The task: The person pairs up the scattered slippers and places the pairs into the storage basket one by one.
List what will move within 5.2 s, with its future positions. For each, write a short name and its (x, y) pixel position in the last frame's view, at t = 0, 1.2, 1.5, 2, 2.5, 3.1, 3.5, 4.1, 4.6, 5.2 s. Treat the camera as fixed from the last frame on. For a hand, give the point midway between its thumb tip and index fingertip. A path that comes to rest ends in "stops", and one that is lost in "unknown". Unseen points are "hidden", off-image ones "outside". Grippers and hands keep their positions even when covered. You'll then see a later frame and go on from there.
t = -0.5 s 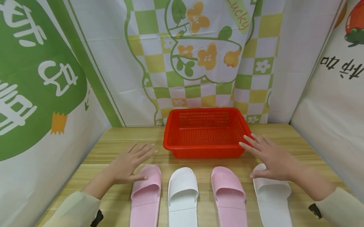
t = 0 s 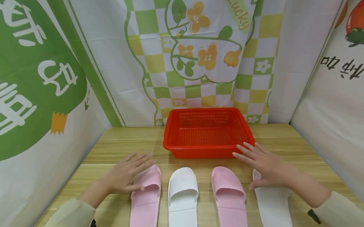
pink slipper: (230, 203) (230, 203) (230, 203) (230, 203) (230, 203) (229, 203) (229, 201) (230, 200) (233, 197) (235, 192)
left hand: (146, 173) (150, 181) (150, 178) (151, 178) (150, 178) (151, 177) (149, 179) (149, 177) (148, 175) (148, 171)
right hand: (235, 170) (227, 183) (226, 183) (225, 184) (224, 188) (223, 187) (224, 186) (226, 186) (230, 183) (234, 177)

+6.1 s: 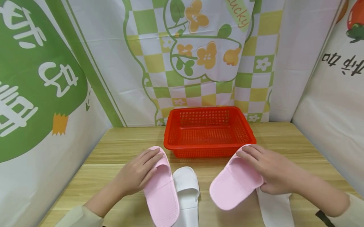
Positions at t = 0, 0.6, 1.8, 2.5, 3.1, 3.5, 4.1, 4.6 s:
pink slipper: (160, 186) (173, 177) (184, 152) (186, 150) (188, 150) stops
pink slipper: (237, 178) (233, 170) (220, 155) (218, 152) (215, 151) (214, 150) stops
left hand: (155, 161) (166, 152) (174, 133) (178, 131) stops
right hand: (240, 165) (237, 160) (226, 149) (224, 148) (220, 149) (218, 148) (215, 149) (212, 149)

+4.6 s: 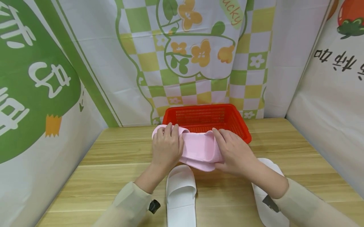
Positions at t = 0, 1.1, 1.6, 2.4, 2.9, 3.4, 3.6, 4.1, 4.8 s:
pink slipper: (185, 147) (185, 146) (186, 145) (186, 144) (187, 143) (189, 141) stops
pink slipper: (207, 146) (205, 145) (203, 145) (201, 144) (200, 143) stops
left hand: (174, 129) (172, 127) (175, 128) (174, 128) (177, 128) (180, 130) (180, 130) (180, 129) (182, 129)
right hand: (208, 146) (199, 146) (195, 145) (194, 144) (191, 143) stops

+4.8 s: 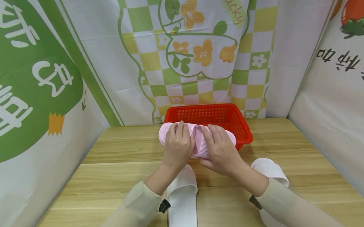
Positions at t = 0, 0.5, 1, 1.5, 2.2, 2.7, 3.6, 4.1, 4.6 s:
pink slipper: (192, 139) (192, 139) (194, 138) (197, 137) (202, 137) (209, 132) (212, 123) (211, 116) (209, 112)
pink slipper: (204, 141) (202, 141) (205, 140) (207, 139) (213, 139) (222, 134) (224, 125) (223, 117) (219, 113)
left hand: (184, 128) (185, 129) (187, 129) (191, 131) (184, 131) (171, 131) (165, 136) stops
right hand: (194, 141) (193, 141) (195, 140) (198, 139) (205, 138) (214, 132) (217, 123) (216, 115) (213, 112)

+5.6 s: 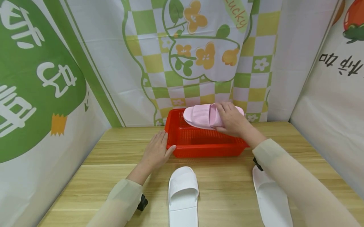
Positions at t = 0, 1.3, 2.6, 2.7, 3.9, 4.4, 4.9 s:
pink slipper: (207, 117) (206, 119) (204, 124) (204, 124) (202, 129) stops
pink slipper: (217, 117) (214, 117) (212, 122) (212, 123) (209, 127) stops
right hand: (208, 117) (206, 117) (203, 123) (203, 123) (201, 127) stops

